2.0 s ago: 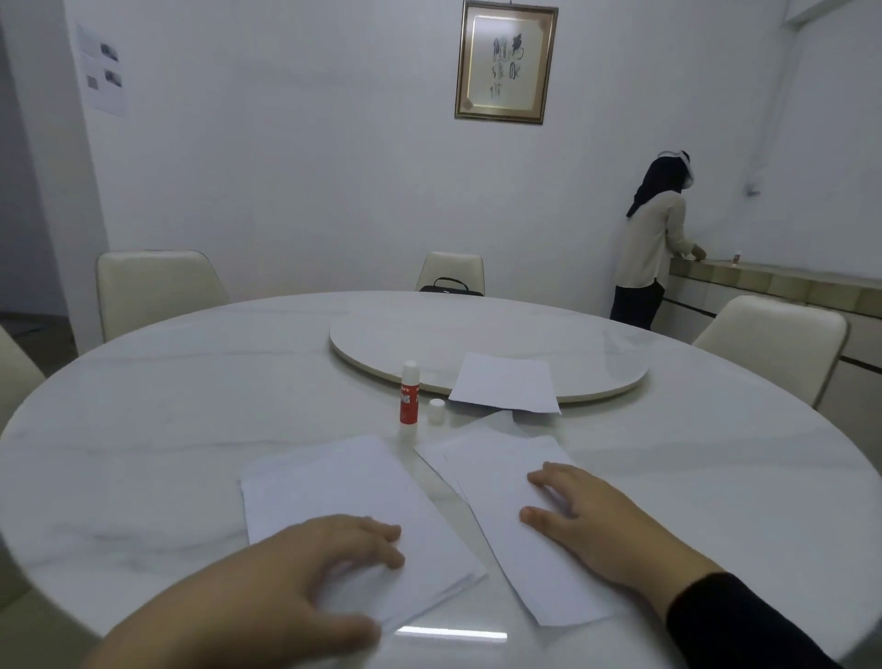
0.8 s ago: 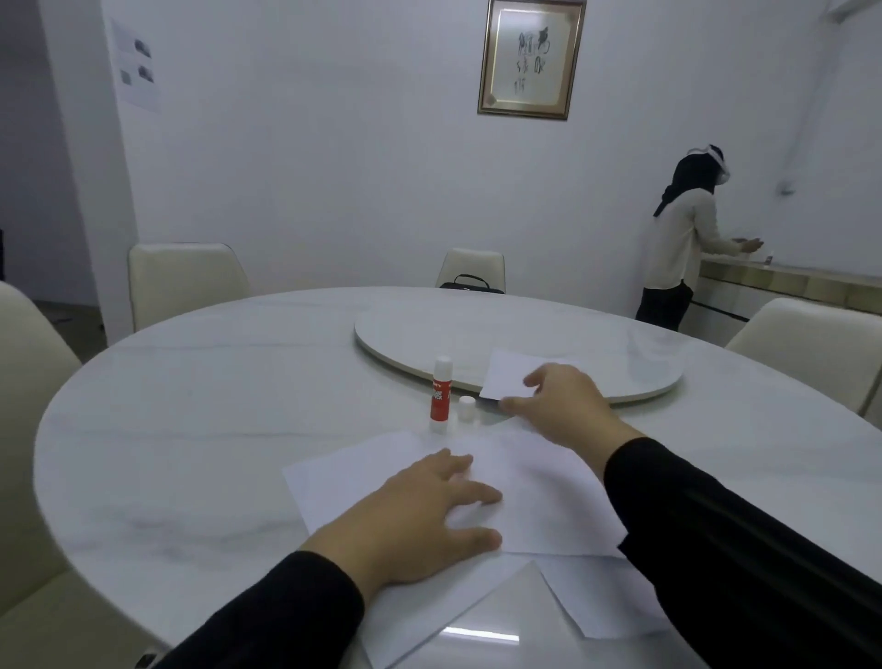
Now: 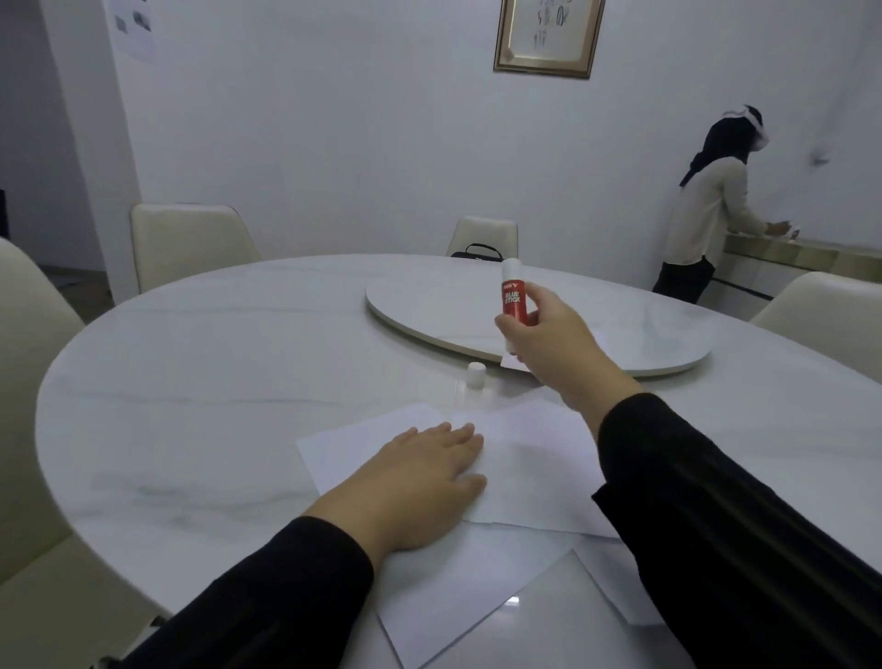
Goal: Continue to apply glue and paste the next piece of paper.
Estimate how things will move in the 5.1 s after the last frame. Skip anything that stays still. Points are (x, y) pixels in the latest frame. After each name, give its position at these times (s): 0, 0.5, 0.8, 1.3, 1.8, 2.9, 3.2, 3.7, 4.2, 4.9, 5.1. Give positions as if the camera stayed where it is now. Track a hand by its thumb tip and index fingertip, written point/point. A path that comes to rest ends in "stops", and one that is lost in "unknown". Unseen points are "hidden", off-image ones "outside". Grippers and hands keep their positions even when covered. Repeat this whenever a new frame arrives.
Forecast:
red and white glue stick: (514, 301) (511, 379) (478, 387) (499, 371) (479, 390) (491, 473) (509, 469) (612, 468) (705, 472) (766, 459) (734, 414)
white paper sheet: (531, 472) (531, 472) (531, 472) (531, 472) (531, 472) (531, 472) (531, 472) (531, 472) (531, 472) (568, 472) (570, 474)
left hand: (484, 471)/(489, 421) (474, 469)/(460, 414) (471, 472)/(459, 418) (471, 471)/(457, 417) (427, 427)/(479, 394) (467, 469)/(470, 418) (468, 470)/(472, 412) (467, 473)/(463, 410) (466, 469)/(471, 400) (598, 498)/(592, 441) (622, 474)/(616, 421)
right hand: (501, 310)/(510, 291) (519, 354)/(503, 368) (472, 369)/(469, 372) (484, 372)/(488, 359) (464, 389)/(464, 381) (463, 469)/(453, 445) (481, 463)/(479, 447) (581, 462)/(582, 450) (669, 466)/(671, 455) (728, 442)/(728, 444) (695, 403)/(703, 398)

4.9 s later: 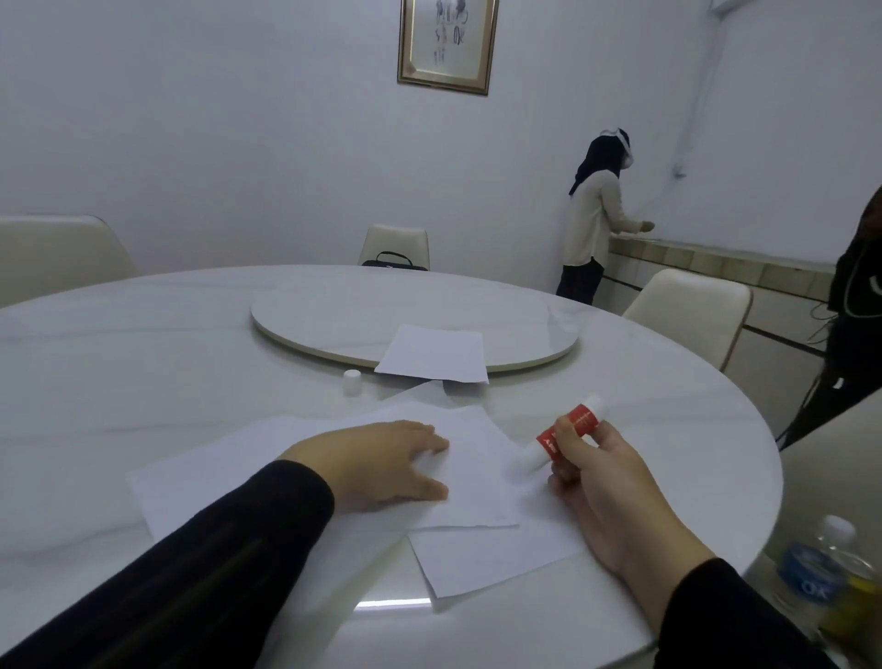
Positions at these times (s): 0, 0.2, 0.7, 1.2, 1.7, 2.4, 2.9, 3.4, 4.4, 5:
red and white glue stick: (564, 433) (537, 398) (480, 398) (507, 451) (562, 422) (498, 400) (418, 381) (416, 392) (461, 502) (440, 398)
white paper sheet: (420, 466) (418, 467) (409, 470) (409, 470) (388, 472) (347, 482) (355, 482) (355, 482) (355, 482) (366, 491)
left hand: (447, 487)/(451, 435) (466, 461)/(470, 414) (465, 475)/(464, 425) (464, 476)/(463, 426) (411, 494)/(461, 459) (390, 477)/(394, 413) (410, 457)/(407, 412) (410, 457)/(404, 411) (409, 455)/(401, 412) (363, 456)/(376, 430)
right hand: (551, 422)/(552, 423) (523, 391)/(530, 386) (473, 396)/(479, 392) (496, 454)/(497, 442) (558, 409)/(555, 405) (493, 395)/(490, 389) (415, 379)/(418, 372) (415, 388)/(417, 380) (462, 507)/(453, 485) (444, 394)/(447, 391)

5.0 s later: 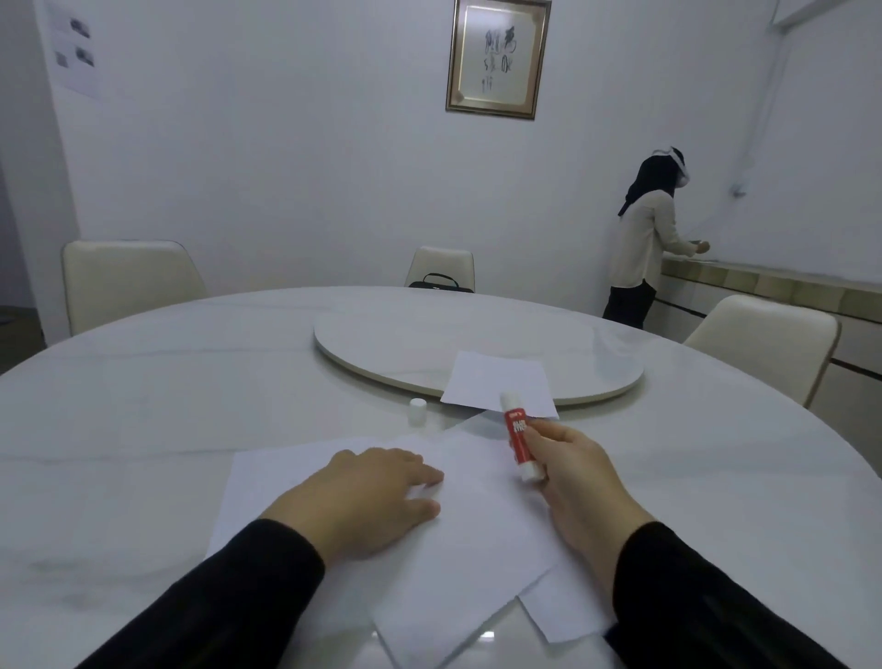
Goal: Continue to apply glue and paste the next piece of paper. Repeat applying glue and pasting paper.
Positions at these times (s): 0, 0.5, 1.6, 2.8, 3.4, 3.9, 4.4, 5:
red and white glue stick: (520, 437) (444, 378) (435, 394) stops
white paper sheet: (441, 531) (443, 513) (477, 517) (456, 498) (432, 525) stops
white paper sheet: (572, 559) hidden (634, 542) (639, 536) (632, 539) (631, 526) (607, 448) (416, 313)
white paper sheet: hidden hidden hidden (577, 427) (577, 427) (577, 427) (616, 543) (591, 509)
left hand: (438, 494)/(448, 465) (472, 506)/(454, 473) (431, 488)/(440, 458) (412, 477)/(450, 460) (626, 630)/(630, 541) (659, 647)/(617, 519) (597, 432)/(609, 437) (378, 289)/(406, 278)
right hand: (518, 431)/(519, 427) (441, 385)/(447, 377) (596, 475)/(646, 488) (659, 471)/(659, 483) (628, 520)/(622, 520) (674, 454)/(611, 500) (636, 546)/(615, 516) (608, 565)/(583, 537)

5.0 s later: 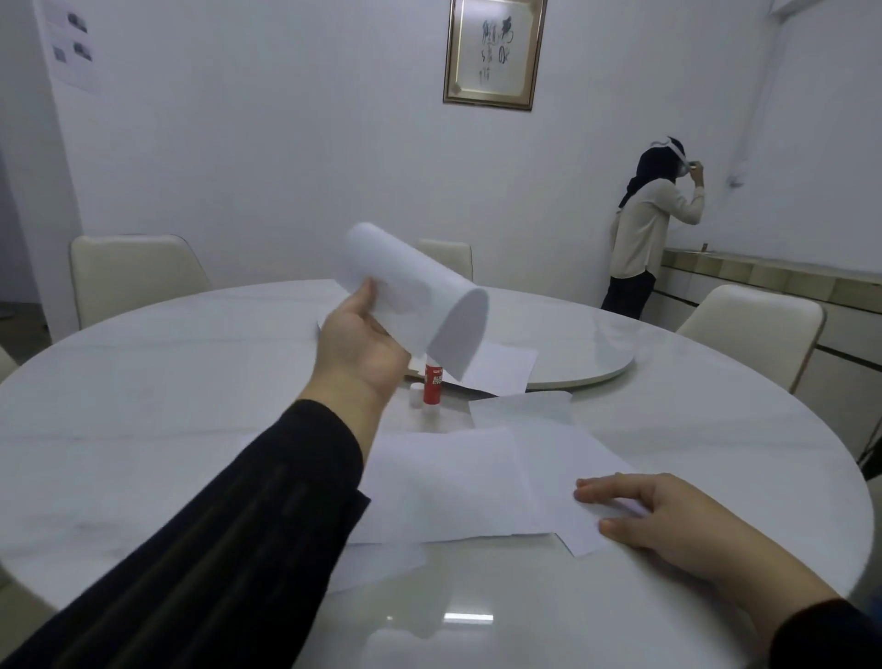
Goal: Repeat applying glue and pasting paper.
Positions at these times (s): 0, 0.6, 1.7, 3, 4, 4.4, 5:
white paper sheet: (418, 292) (497, 304) (427, 453) (429, 484) (430, 492) (437, 495) (437, 495)
left hand: (380, 279)/(407, 268) (445, 295)/(482, 299) (339, 443)/(336, 438) (326, 479)/(328, 463) (330, 465)/(331, 419) (428, 448)/(428, 399) (403, 543)/(422, 441)
right hand: (592, 527)/(570, 503) (525, 368)/(467, 417) (513, 459)/(519, 469) (519, 494)/(541, 493) (517, 501)/(528, 478) (436, 489)/(444, 394) (481, 555)/(456, 434)

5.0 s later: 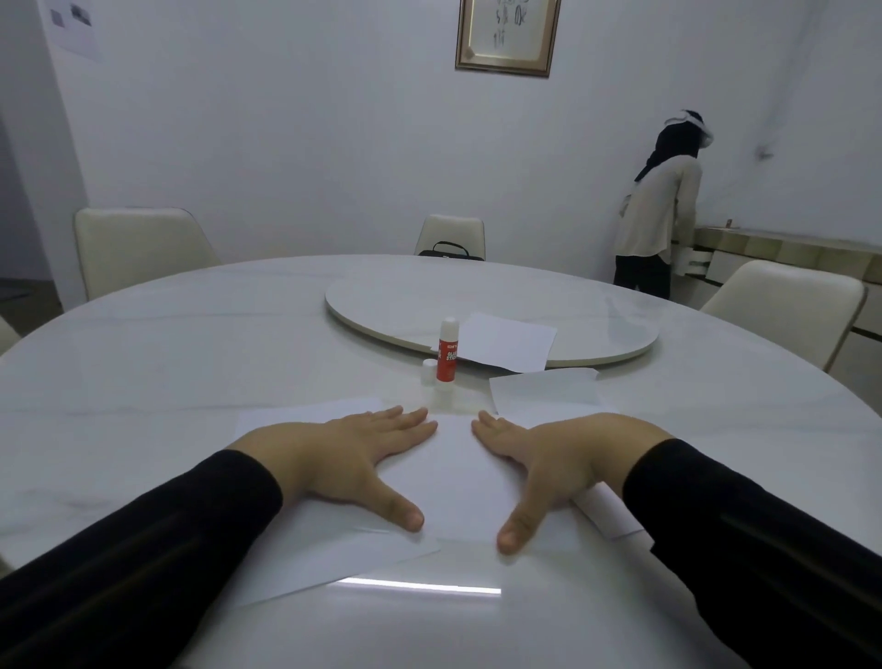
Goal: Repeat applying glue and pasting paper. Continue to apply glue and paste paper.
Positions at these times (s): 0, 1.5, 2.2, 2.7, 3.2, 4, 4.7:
white paper sheet: (458, 483) (469, 480) (488, 489) (577, 324) (526, 329) (510, 344) (510, 344)
white paper sheet: (458, 480) (468, 476) (488, 486) (577, 320) (526, 327) (510, 342) (510, 342)
white paper sheet: (324, 510) (324, 510) (324, 510) (324, 510) (324, 510) (349, 487) (402, 463)
white paper sheet: (572, 444) (572, 444) (572, 444) (572, 444) (572, 444) (638, 492) (655, 488)
left hand: (416, 527)/(435, 419) (404, 487)/(406, 389) (403, 470)/(390, 391) (385, 432)/(398, 421) (387, 443)/(399, 421) (417, 457)/(429, 416) (486, 505)/(489, 430)
right hand: (499, 542)/(471, 412) (499, 456)/(514, 412) (552, 438)/(541, 431) (648, 351)/(637, 348) (567, 344)/(577, 343) (571, 467)/(577, 451) (423, 349)/(444, 359)

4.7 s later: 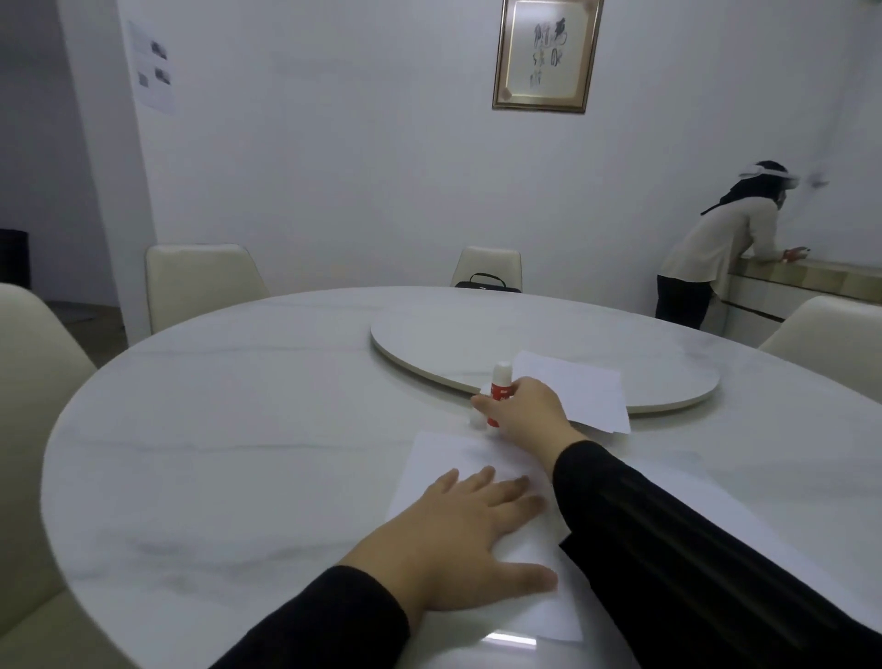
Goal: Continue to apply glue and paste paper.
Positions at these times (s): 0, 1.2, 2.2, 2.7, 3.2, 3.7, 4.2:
red and white glue stick: (500, 393) (542, 415) (534, 439) (573, 501) (694, 544) (647, 464) (590, 441)
white paper sheet: (475, 531) (509, 567) (503, 568) (503, 568) (495, 555) (451, 527) (450, 525)
left hand: (552, 572)/(549, 485) (533, 533)/(502, 450) (535, 540)/(502, 451) (531, 539)/(498, 450) (521, 517)/(476, 444) (536, 532)/(506, 473) (556, 549)/(539, 476)
right hand: (475, 393)/(495, 403) (530, 416)/(533, 415) (526, 440)/(522, 435) (560, 503)/(558, 507) (675, 539)/(656, 523) (620, 454)/(639, 440) (571, 435)/(583, 426)

